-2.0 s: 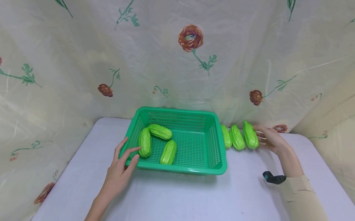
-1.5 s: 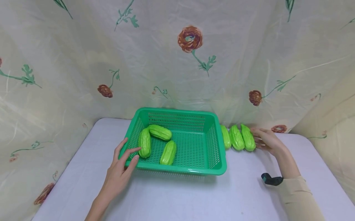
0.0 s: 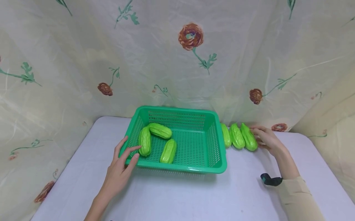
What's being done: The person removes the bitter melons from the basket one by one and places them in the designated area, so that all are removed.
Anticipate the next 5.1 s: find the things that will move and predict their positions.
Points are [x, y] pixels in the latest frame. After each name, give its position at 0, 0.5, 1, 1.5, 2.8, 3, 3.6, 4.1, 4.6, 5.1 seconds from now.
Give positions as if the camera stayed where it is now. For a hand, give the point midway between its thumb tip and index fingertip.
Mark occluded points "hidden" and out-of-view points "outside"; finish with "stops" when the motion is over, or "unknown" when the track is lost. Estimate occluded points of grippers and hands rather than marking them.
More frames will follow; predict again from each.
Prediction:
right hand: [250, 127] [252, 123] [231, 110] [207, 107] [169, 128] [168, 132] [166, 134] [167, 135] [168, 142] [169, 147]

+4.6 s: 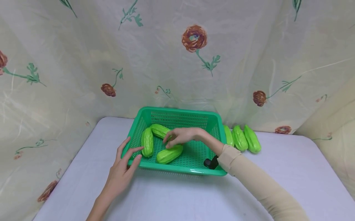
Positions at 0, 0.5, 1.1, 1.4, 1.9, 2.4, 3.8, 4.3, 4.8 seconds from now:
green bitter melon: [170, 153] [170, 155] [170, 153] [170, 152] [171, 142] [185, 132] [246, 127] [265, 131] [266, 139]
right hand: [170, 143] [171, 148] [171, 145] [171, 144] [174, 135] [189, 125] [249, 120] [267, 127] [266, 133]

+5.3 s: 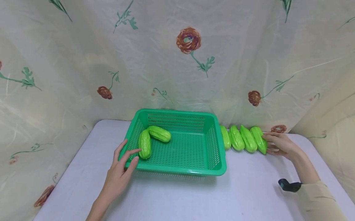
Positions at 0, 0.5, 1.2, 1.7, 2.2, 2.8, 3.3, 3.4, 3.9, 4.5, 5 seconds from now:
right hand: [259, 135] [263, 134] [263, 124] [247, 117] [218, 114] [193, 112] [178, 112] [177, 114] [171, 120] [167, 123] [166, 129]

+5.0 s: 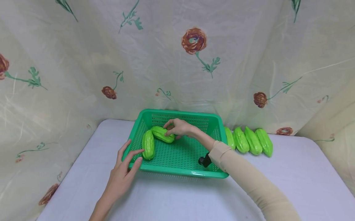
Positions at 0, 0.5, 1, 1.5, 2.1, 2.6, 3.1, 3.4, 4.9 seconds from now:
green bitter melon: [163, 134] [163, 135] [163, 132] [163, 125] [171, 117] [198, 114] [225, 119] [237, 121] hidden
right hand: [169, 130] [169, 130] [170, 127] [171, 120] [180, 112] [207, 111] [233, 116] [244, 119] unknown

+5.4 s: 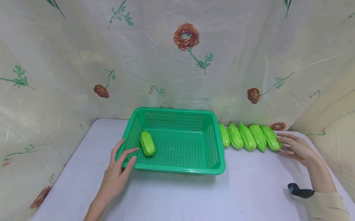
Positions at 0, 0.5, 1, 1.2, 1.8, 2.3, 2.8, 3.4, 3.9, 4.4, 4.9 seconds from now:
right hand: [273, 134] [275, 133] [271, 123] [258, 120] [225, 115] [199, 114] [189, 114] [175, 109] [166, 115] [157, 127] [153, 133]

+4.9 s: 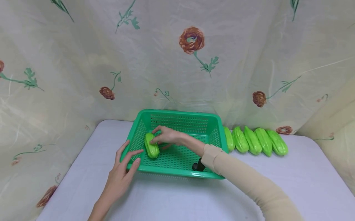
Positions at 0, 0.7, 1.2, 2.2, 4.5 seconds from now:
green bitter melon: [151, 145] [153, 141] [151, 129] [207, 113] hidden
right hand: [157, 135] [158, 131] [158, 119] [211, 105] unknown

